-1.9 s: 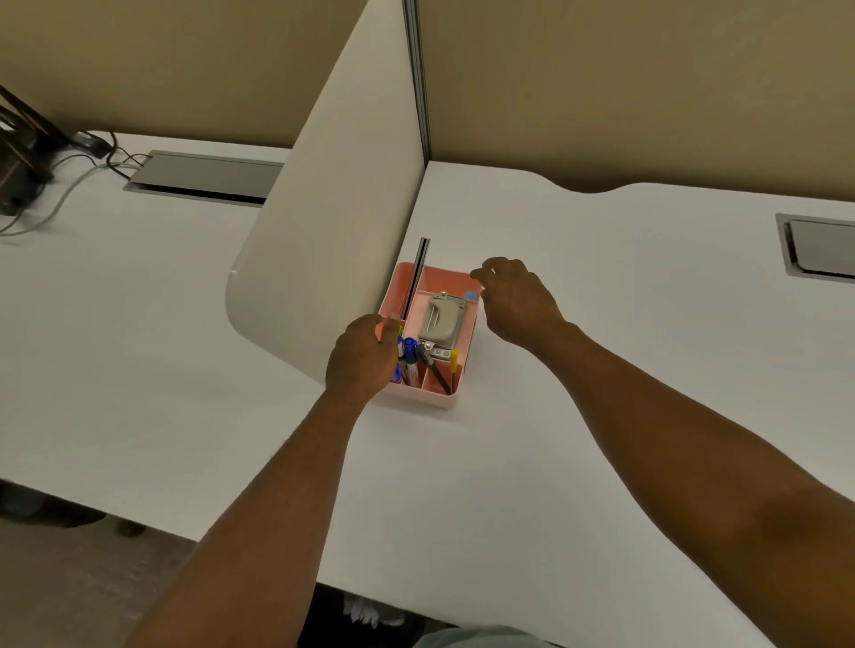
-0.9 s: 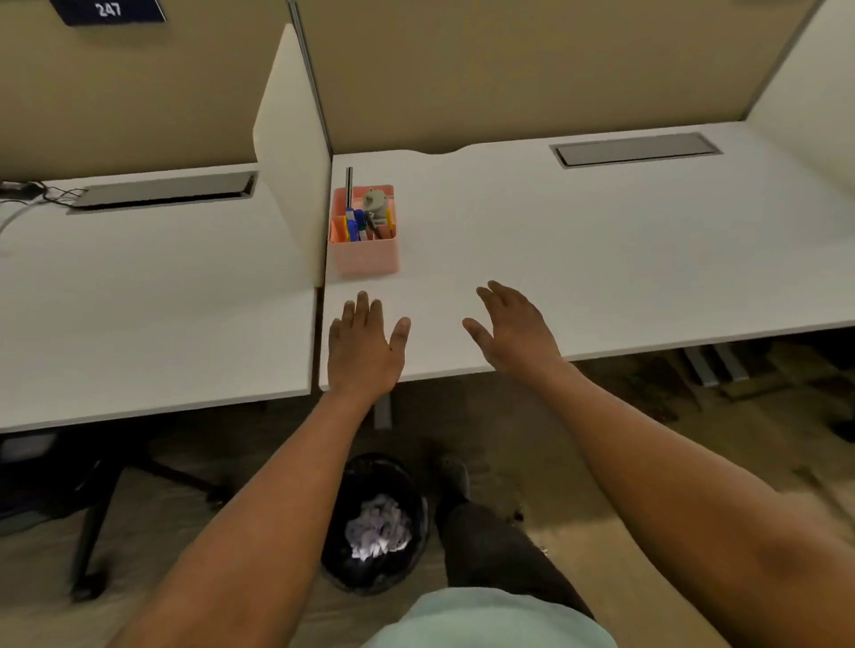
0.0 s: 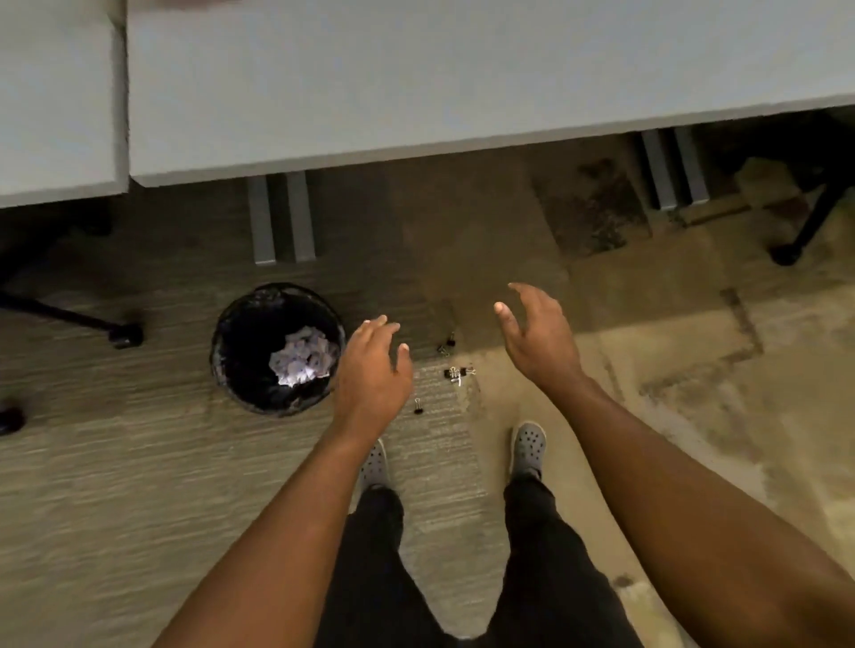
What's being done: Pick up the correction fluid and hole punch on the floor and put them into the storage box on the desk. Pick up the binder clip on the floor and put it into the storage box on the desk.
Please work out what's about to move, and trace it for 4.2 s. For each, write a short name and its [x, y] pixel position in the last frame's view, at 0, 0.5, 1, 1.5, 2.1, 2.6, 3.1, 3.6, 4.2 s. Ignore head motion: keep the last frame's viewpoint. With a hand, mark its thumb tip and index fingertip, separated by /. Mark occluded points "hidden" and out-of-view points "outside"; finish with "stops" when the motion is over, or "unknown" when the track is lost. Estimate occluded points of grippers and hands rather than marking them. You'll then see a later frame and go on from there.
black binder clip: [418, 408] [418, 408] [418, 408] [426, 408] [439, 395] [443, 395] [437, 399] [413, 398] [401, 405]
black binder clip: [465, 371] [465, 371] [465, 371] [466, 371] [446, 394] hidden hidden hidden hidden
white paper scrap: hidden [459, 381] [459, 381] [459, 381] [459, 381] [459, 379] [460, 381] [399, 345] hidden
left hand: [402, 347]/[393, 325] [436, 394]/[430, 387] [426, 417]/[417, 408] [428, 410]/[422, 402] [438, 382]/[445, 389] [443, 387]/[444, 392] [436, 391]/[436, 399] [411, 390]/[413, 400] [398, 397]/[400, 409]
right hand: [502, 305]/[512, 286] [487, 377]/[489, 369] [472, 380]/[465, 367] [465, 370]/[465, 365] [441, 402]/[443, 393] [465, 382]/[462, 380] [463, 378]/[461, 379] [403, 343]/[404, 344] [358, 336]/[351, 330]

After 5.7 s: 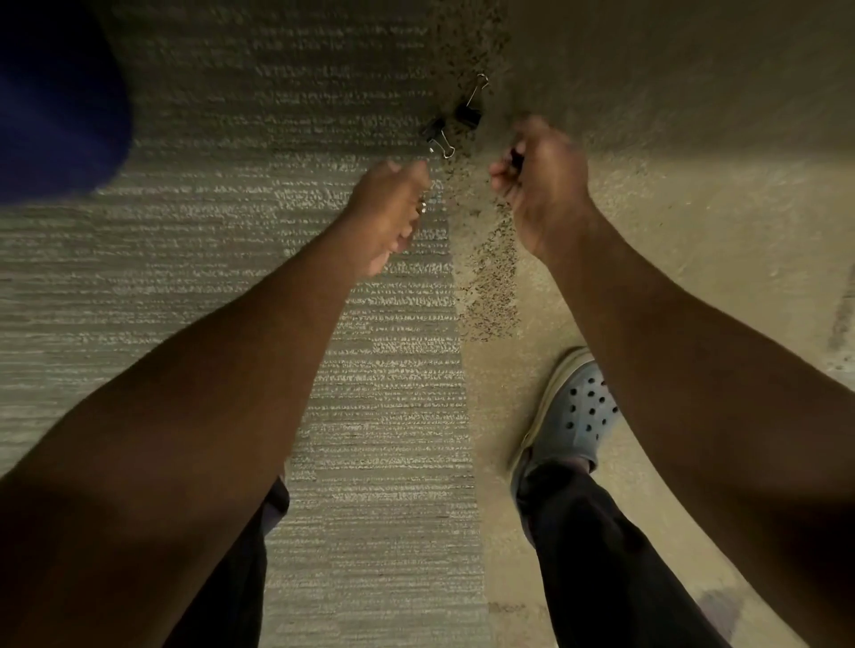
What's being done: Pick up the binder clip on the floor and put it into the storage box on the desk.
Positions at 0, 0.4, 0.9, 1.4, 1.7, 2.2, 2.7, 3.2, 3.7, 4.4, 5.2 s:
black binder clip: [421, 207] [386, 141] hidden hidden hidden hidden hidden hidden hidden hidden hidden
black binder clip: [437, 135] [437, 135] [435, 139] [444, 148] [443, 156] hidden hidden hidden hidden hidden hidden
black binder clip: [469, 112] [469, 112] [499, 88] [522, 193] [528, 198] hidden hidden hidden hidden hidden hidden
left hand: [421, 179]/[419, 190] [396, 125]/[410, 128] [435, 148]/[439, 110] [430, 149]/[432, 120] [443, 174]/[441, 168] unknown
right hand: [517, 140]/[514, 143] [458, 99]/[494, 102] [479, 104]/[487, 112] [515, 186]/[519, 179] [529, 218]/[524, 187] unknown

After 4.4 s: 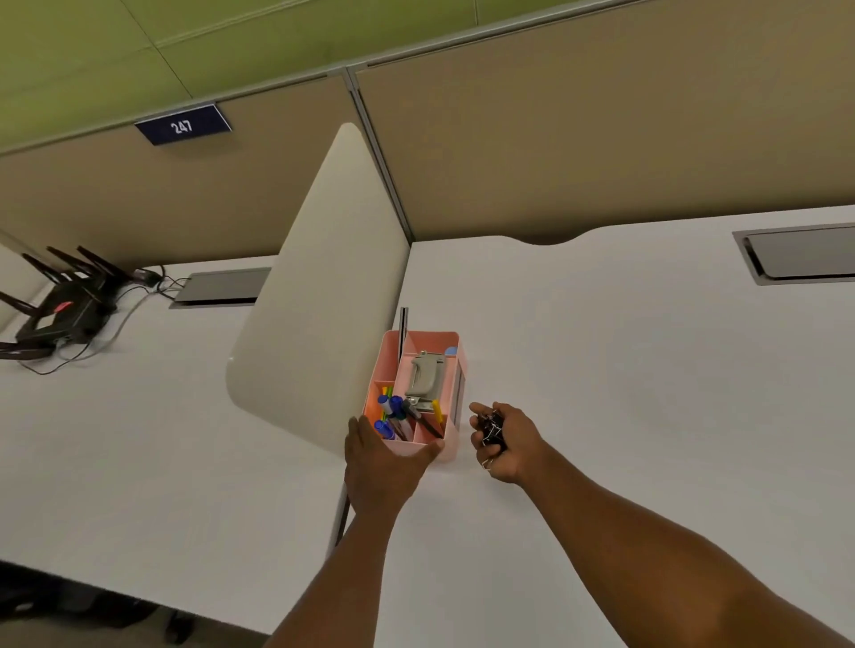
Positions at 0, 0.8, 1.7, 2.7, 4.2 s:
clear plastic drawer: [460, 398] [464, 391] [472, 391] [477, 392] [457, 395]
bunch of black binder clips: [492, 430] [489, 413] [502, 379] [471, 392] hidden
right hand: [493, 413]/[469, 410] [487, 392]/[464, 402] [502, 351]/[484, 355] [506, 382]/[503, 375] [485, 419]/[482, 404]

